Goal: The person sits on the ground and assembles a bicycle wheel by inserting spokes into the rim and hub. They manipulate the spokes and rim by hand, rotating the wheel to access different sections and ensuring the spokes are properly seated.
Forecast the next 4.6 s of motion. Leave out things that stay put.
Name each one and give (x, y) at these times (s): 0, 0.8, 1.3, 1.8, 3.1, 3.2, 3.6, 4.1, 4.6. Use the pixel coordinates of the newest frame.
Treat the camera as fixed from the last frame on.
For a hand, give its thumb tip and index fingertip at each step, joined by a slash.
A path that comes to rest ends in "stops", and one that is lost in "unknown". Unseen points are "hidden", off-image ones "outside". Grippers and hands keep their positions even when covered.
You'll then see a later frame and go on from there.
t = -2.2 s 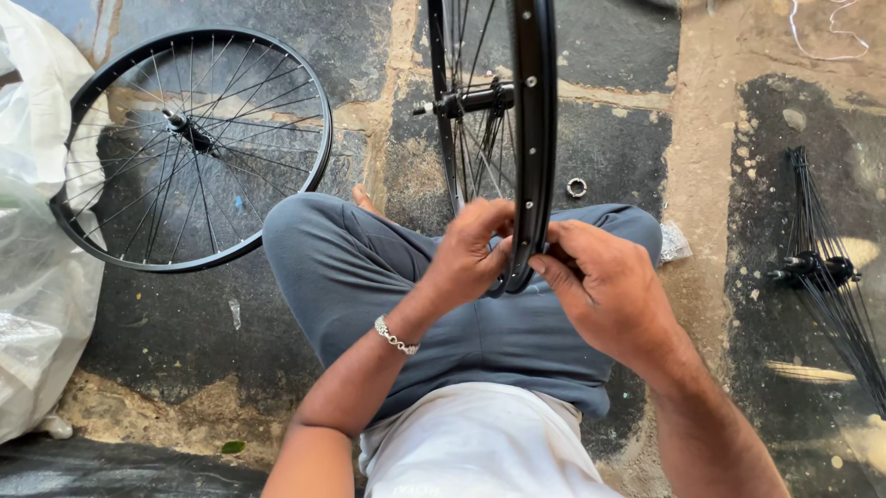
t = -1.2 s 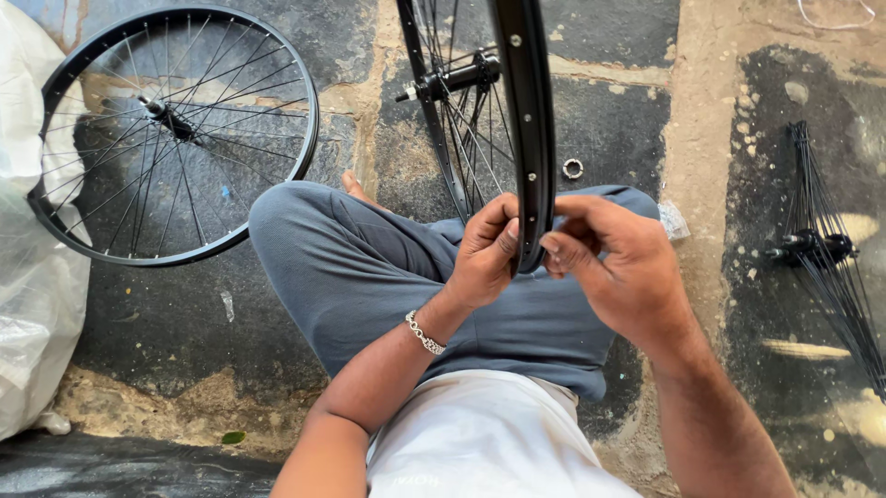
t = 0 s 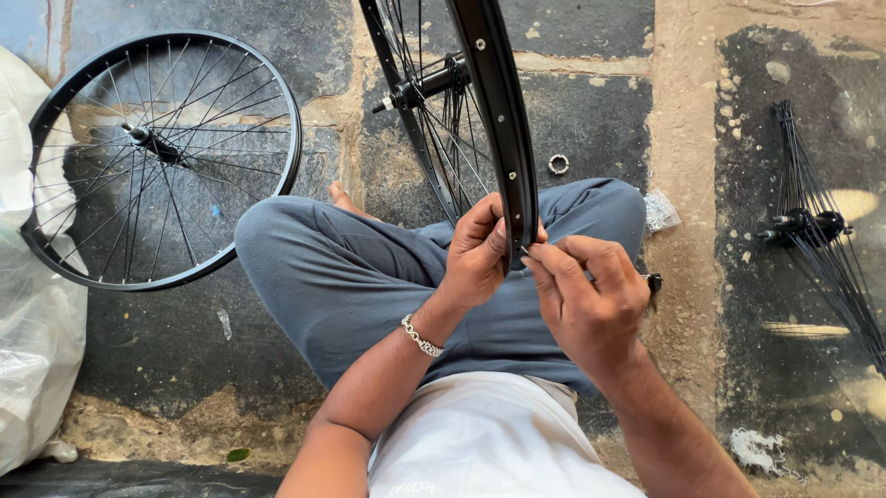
partly laced black bicycle wheel: (448, 86) (448, 96) (451, 91) (467, 96) (487, 94) (490, 95) (491, 96) (495, 97) (497, 101)
left hand: (503, 224)/(517, 229) (505, 231)/(520, 237) (515, 232)/(527, 237) (531, 233)/(555, 237) (563, 231)/(583, 247) (559, 241)/(579, 247) (561, 264)/(577, 246) (567, 263)/(581, 251) (568, 263)/(585, 251)
right hand: (527, 255)/(540, 245) (522, 260)/(531, 245) (538, 254)/(533, 248) (550, 264)/(550, 258) (574, 282)/(590, 270) (576, 283)/(590, 272) (576, 286)/(599, 275) stops

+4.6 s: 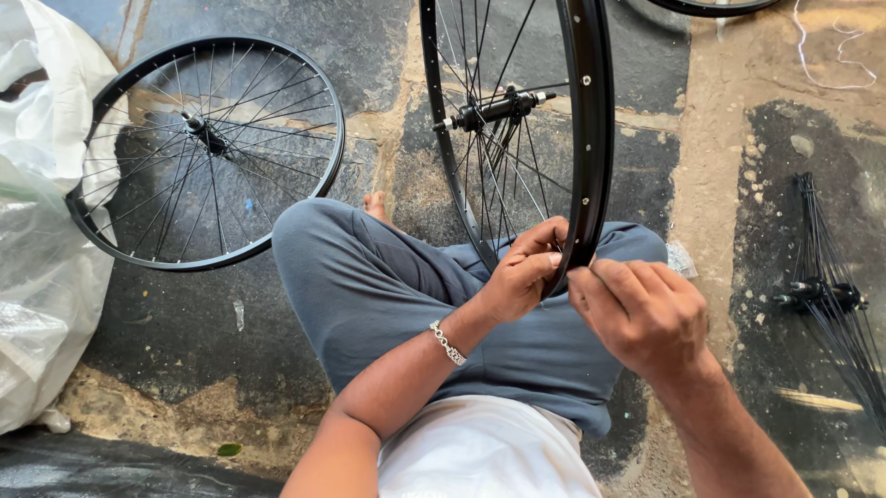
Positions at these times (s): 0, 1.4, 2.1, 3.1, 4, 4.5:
partly laced black bicycle wheel: (509, 111) (495, 115) (486, 112) (453, 125) (451, 101) (453, 96)
left hand: (557, 260)/(573, 251) (546, 256)/(557, 252) (535, 238)/(547, 228) (503, 226)/(514, 201) (521, 237)/(535, 218) (533, 241)/(554, 234)
right hand: (566, 283)/(585, 272) (552, 274)/(572, 269) (547, 267)/(562, 260) (541, 256)/(559, 250) (545, 256)/(566, 252) (527, 277)/(573, 241)

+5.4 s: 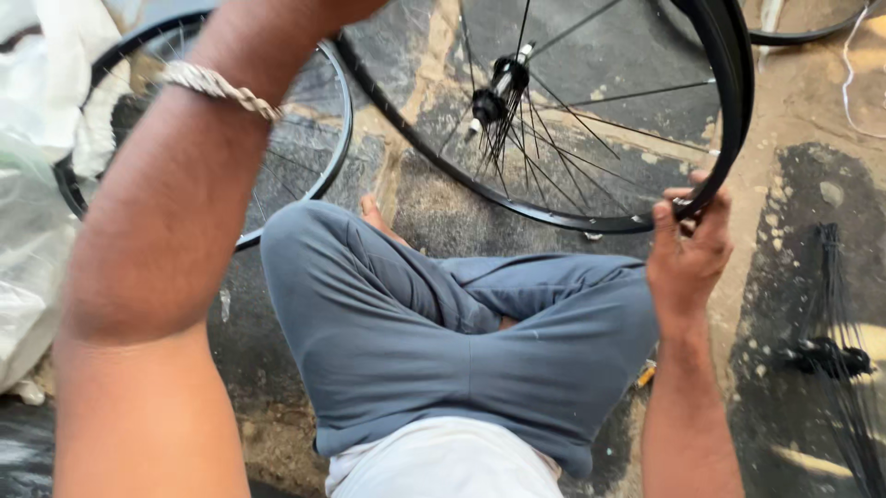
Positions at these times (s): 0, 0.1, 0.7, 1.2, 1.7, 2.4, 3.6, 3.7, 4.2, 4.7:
partly laced black bicycle wheel: (519, 83) (514, 83) (554, 112) (540, 134) (515, 103) (495, 99) (505, 110) (504, 114) (492, 113) (509, 113)
right hand: (662, 197)/(693, 180) (679, 176)/(724, 154) (524, 270)/(573, 210) (571, 271)/(596, 266) (592, 259)/(624, 255) (585, 256)/(612, 258) (553, 225)/(556, 218) (551, 229)/(555, 222) (535, 235)/(538, 229) (559, 232)/(561, 224)

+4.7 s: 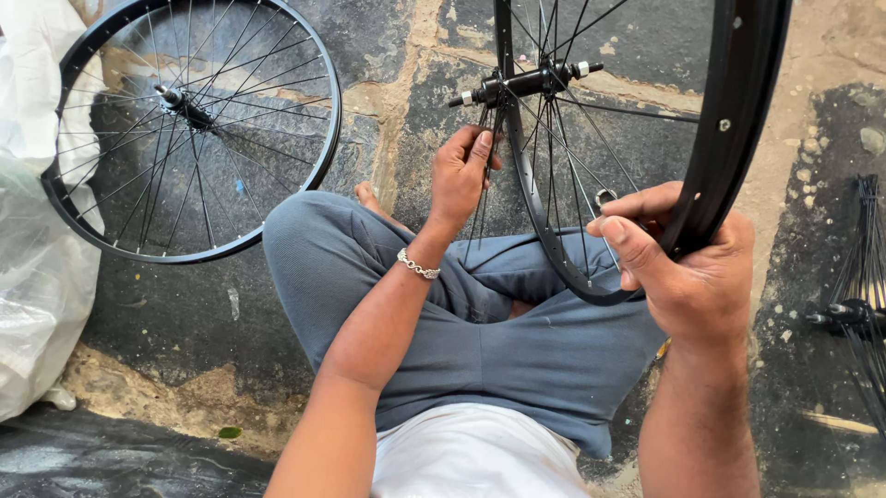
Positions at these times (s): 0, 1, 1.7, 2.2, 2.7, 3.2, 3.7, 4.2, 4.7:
partly laced black bicycle wheel: (551, 86) (572, 83) (604, 83) (597, 81) (593, 80) (584, 82) (578, 84) (569, 86) (567, 88)
left hand: (488, 133)/(498, 141) (488, 136)/(481, 127) (505, 150)/(521, 121) (504, 128)/(502, 134) (506, 121)/(507, 104) (504, 134)/(502, 131) (499, 132)/(490, 148) (497, 133)/(501, 122) (494, 137)/(497, 107)
right hand: (614, 220)/(615, 210) (603, 240)/(605, 228) (600, 256)/(602, 238) (602, 248)/(606, 229) (612, 240)/(612, 225) (604, 245)/(606, 228) (604, 244)/(602, 228) (593, 250)/(592, 232) (588, 251)/(589, 234)

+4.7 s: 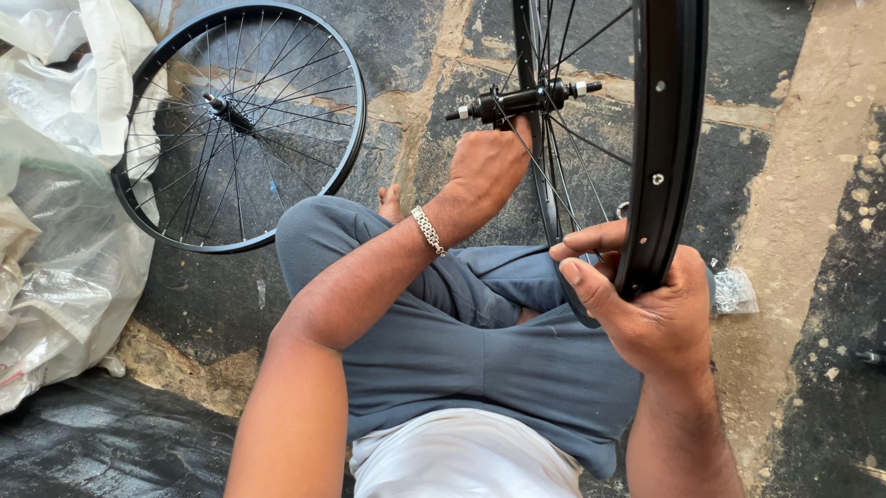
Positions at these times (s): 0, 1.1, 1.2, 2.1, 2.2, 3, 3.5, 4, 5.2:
left hand: (506, 147)/(509, 117) (507, 160)/(506, 160) (506, 166)/(509, 158) (509, 186)/(515, 170) (511, 190)/(519, 174) (544, 174)/(557, 195) (511, 187)/(517, 212) (510, 219)/(508, 192) (534, 102)/(535, 87)
right hand: (567, 264)/(571, 247) (567, 267)/(569, 252) (571, 266)/(572, 253) (573, 268)/(576, 253) (571, 269)/(574, 253) (572, 281)/(578, 247) (571, 308)/(592, 229) (605, 294)/(629, 239) (632, 293)/(663, 244)

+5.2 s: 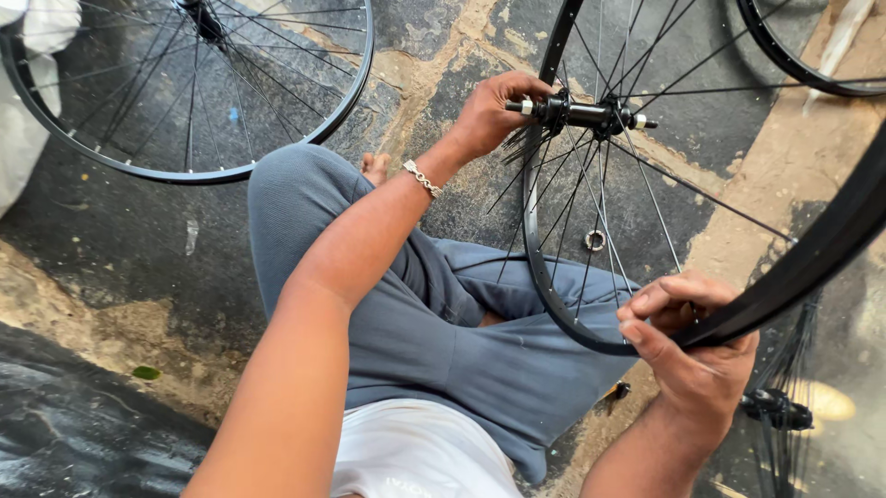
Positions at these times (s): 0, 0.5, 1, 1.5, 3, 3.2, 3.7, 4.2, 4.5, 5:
partly laced black bicycle wheel: (598, 118) (583, 107) (594, 111) (588, 108) (573, 108) (574, 112) (583, 120) (596, 130) (602, 137) (583, 118)
left hand: (551, 114)/(556, 99) (549, 106)/(550, 93) (560, 115)/(558, 100) (561, 118)/(552, 97) (536, 98)/(530, 99) (521, 97)/(524, 96) (535, 81)/(544, 51) (572, 235)/(584, 191) (567, 197)/(559, 192) (599, 21)/(596, 54)
right hand: (628, 329)/(671, 291) (631, 330)/(673, 294) (639, 334)/(683, 296) (647, 334)/(698, 294) (638, 328)/(678, 291) (629, 330)/(671, 294) (622, 337)/(661, 294) (610, 340)/(648, 269) (646, 354)/(646, 267) (654, 280)/(699, 243)

